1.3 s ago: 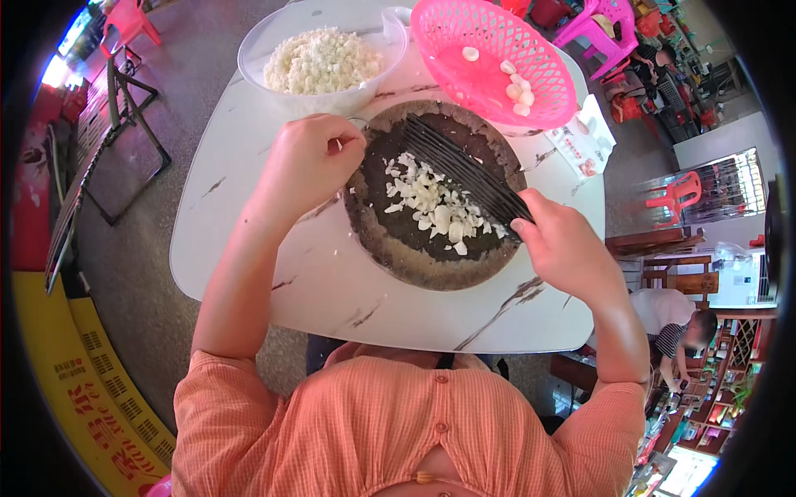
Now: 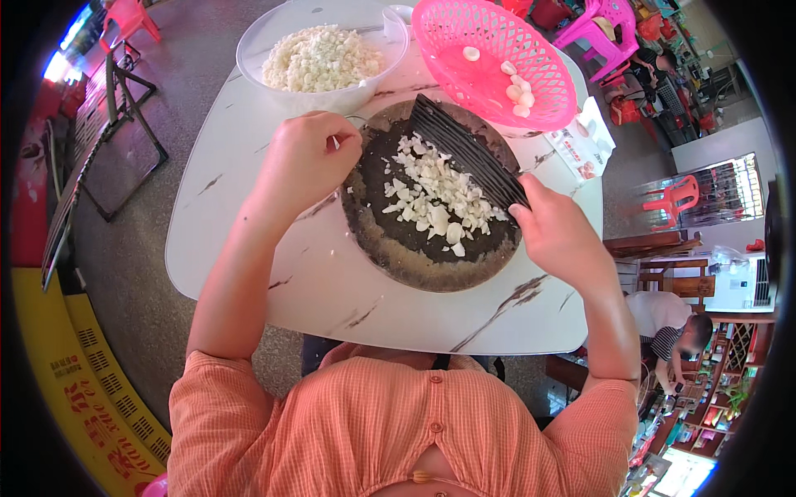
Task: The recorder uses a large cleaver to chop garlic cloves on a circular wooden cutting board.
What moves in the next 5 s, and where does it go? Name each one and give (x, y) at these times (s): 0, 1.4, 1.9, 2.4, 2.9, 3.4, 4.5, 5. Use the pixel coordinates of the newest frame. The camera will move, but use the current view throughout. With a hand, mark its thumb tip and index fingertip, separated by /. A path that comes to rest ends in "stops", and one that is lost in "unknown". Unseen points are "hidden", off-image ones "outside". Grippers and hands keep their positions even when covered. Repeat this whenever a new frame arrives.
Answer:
black ridged cleaver: (473, 155) (486, 151) (490, 154) (470, 163) (458, 163) (465, 161) (483, 151) (471, 171)
pile of chopped garlic: (438, 194) (438, 194) (448, 178) (427, 194) stops
right hand: (518, 206)/(524, 188) (528, 196)/(534, 182) (531, 201)/(533, 183) (515, 215)/(520, 195) (507, 227)/(508, 203) (516, 212)/(518, 190) (526, 215)/(527, 191) (520, 219)/(520, 196)

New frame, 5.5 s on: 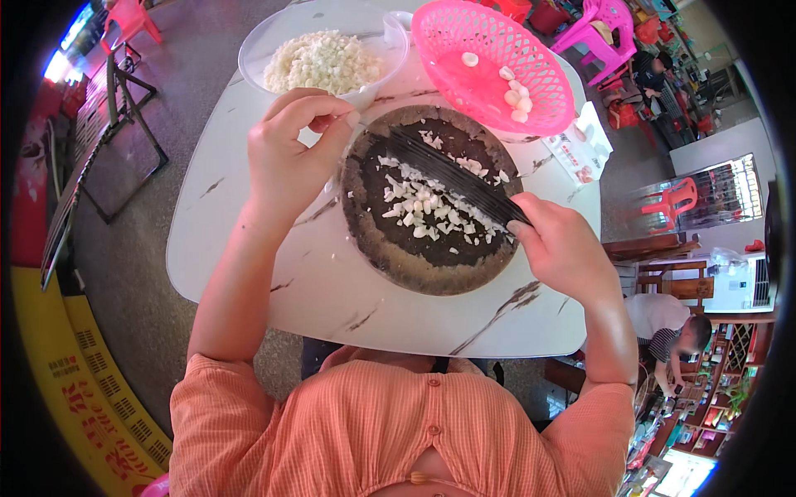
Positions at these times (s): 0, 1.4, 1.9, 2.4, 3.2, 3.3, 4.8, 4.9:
black ridged cleaver: (458, 181) (448, 189) (445, 212) (441, 218) (451, 191) (446, 196) (459, 162) (453, 165)
left hand: (349, 116)/(345, 106) (343, 108)/(339, 101) (343, 107)/(338, 100) (342, 107)/(337, 100) (345, 106)/(340, 97) (346, 105)/(341, 96) (348, 112)/(345, 99) (398, 155)/(390, 137)
right hand: (517, 230)/(515, 207) (514, 238)/(507, 211) (513, 250)/(505, 225) (505, 256)/(499, 232) (512, 242)/(502, 218) (510, 243)/(500, 219) (521, 195)/(513, 172) (521, 190)/(510, 169)

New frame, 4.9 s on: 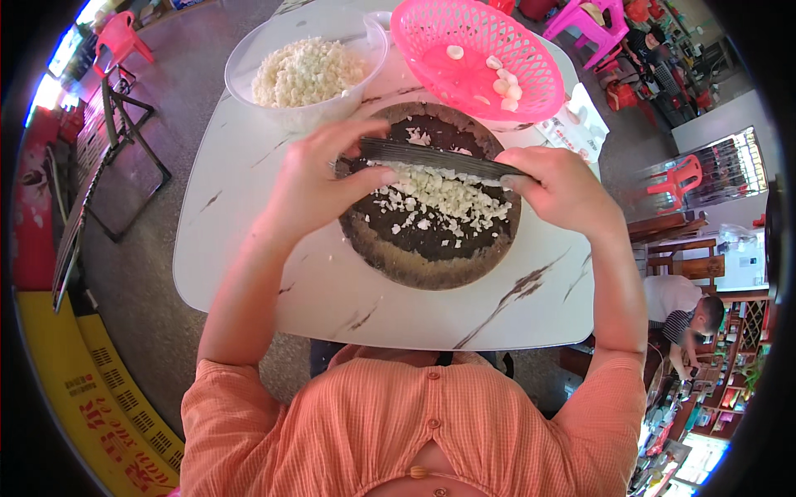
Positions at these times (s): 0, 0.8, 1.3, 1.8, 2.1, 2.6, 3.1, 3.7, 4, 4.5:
black ridged cleaver: (442, 160) (439, 182) (447, 191) (451, 195) (455, 184) (496, 153) (503, 149) (505, 162) (506, 170) (477, 203)
left hand: (384, 156)/(374, 138) (383, 208)/(375, 191) (392, 220)/(382, 202) (398, 224)/(383, 207) (383, 196)/(373, 179) (495, 213)/(503, 193) (475, 223)/(486, 218) (456, 153)/(465, 144) (459, 134)/(467, 126) (404, 82)/(407, 73)
right hand: (512, 180)/(500, 160) (501, 163)/(489, 150) (511, 176)/(497, 163) (519, 189)/(501, 175) (520, 194)/(509, 176) (521, 211)/(515, 203) (513, 197)/(508, 190) (520, 210)/(514, 200) (522, 220)/(515, 208) (543, 261)/(524, 235)

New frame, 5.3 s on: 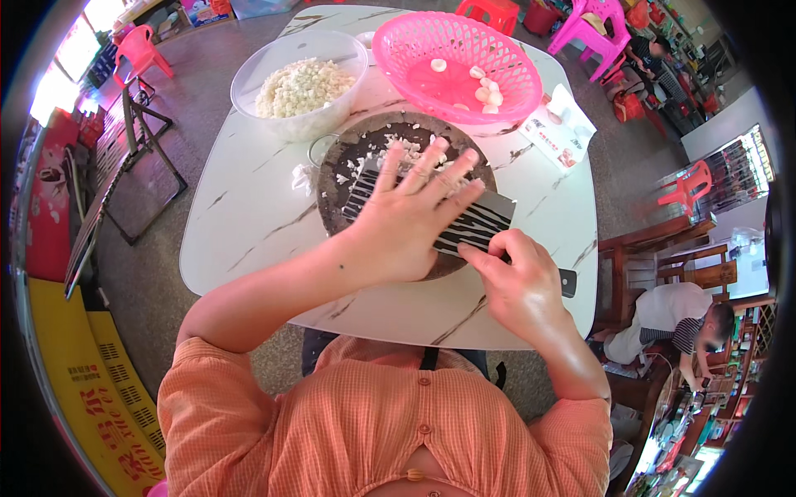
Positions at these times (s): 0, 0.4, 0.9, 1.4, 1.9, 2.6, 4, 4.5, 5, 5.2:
black ridged cleaver: (463, 221) (472, 205) (458, 186) (437, 147) (495, 164) (443, 157) (429, 163) (441, 149) (432, 163) (422, 171)
pile of chopped garlic: (408, 162) (391, 188) (413, 190) (375, 181) stops
left hand: (434, 242)/(475, 188) (393, 225)/(396, 143) (401, 201)/(399, 158) (326, 146)/(338, 147) (376, 172)/(370, 149) (314, 146)/(330, 138) (298, 141)/(318, 138) (307, 141)/(326, 143) stops
right hand: (489, 268)/(468, 250) (525, 264)/(512, 236) (507, 249)/(498, 217) (489, 186)/(469, 160) (549, 228)/(536, 197) (491, 208)/(493, 181) (484, 201)/(489, 186) (493, 191)/(496, 175) (492, 200)/(492, 183) (485, 205)/(484, 189)

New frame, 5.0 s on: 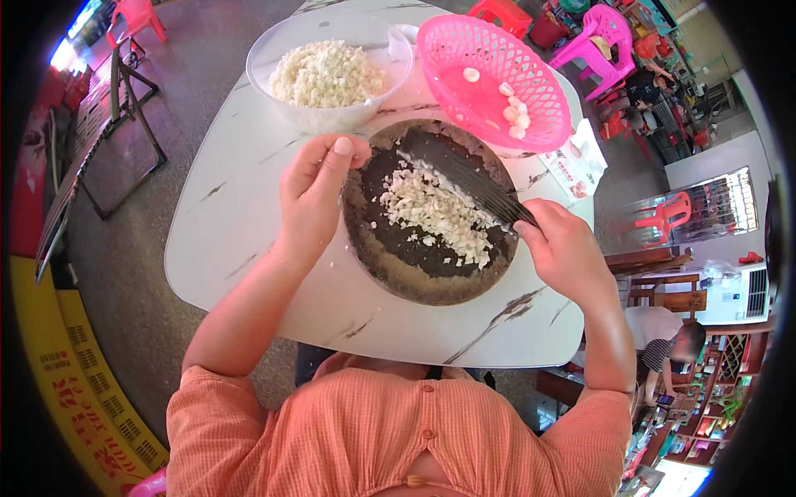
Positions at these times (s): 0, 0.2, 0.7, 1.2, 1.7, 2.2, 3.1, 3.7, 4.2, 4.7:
black ridged cleaver: (465, 180) (454, 188) (469, 181) (478, 174) (480, 169) (448, 182) (513, 191) (515, 223) (462, 251) (455, 212)
right hand: (520, 228)/(522, 211) (514, 232)/(515, 216) (525, 219)/(527, 206) (530, 220)/(530, 205) (532, 217)/(532, 199) (523, 208)/(508, 189) (531, 246)/(522, 242) (527, 266)/(520, 258) (525, 269)/(517, 253) (502, 248)/(498, 241)

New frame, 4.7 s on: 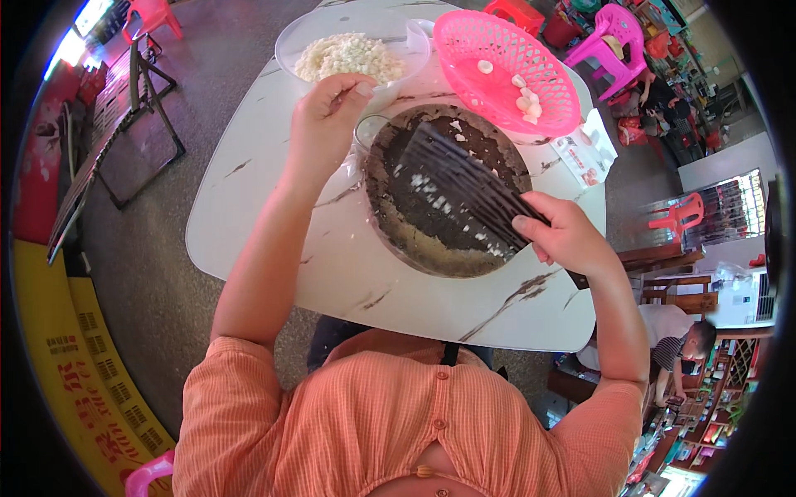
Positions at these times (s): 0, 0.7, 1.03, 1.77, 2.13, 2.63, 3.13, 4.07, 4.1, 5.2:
black ridged cleaver: (471, 191) (498, 174) (524, 186) (473, 170) (476, 159) (461, 182) (473, 176) (469, 181) (471, 186) (470, 170)
left hand: (364, 86)/(367, 83) (399, 129)/(405, 120) (410, 138)/(416, 131) (382, 96)/(386, 89) (384, 95)/(386, 88) (382, 99)/(387, 91) stops
right hand: (517, 226)/(513, 220) (545, 211)/(538, 193) (557, 242)/(554, 217) (518, 213)/(521, 193) (521, 208)/(525, 190) (515, 224)/(518, 204) (522, 224)/(524, 205) (519, 226)/(521, 208) (519, 227)/(520, 209) (521, 216)/(524, 198)

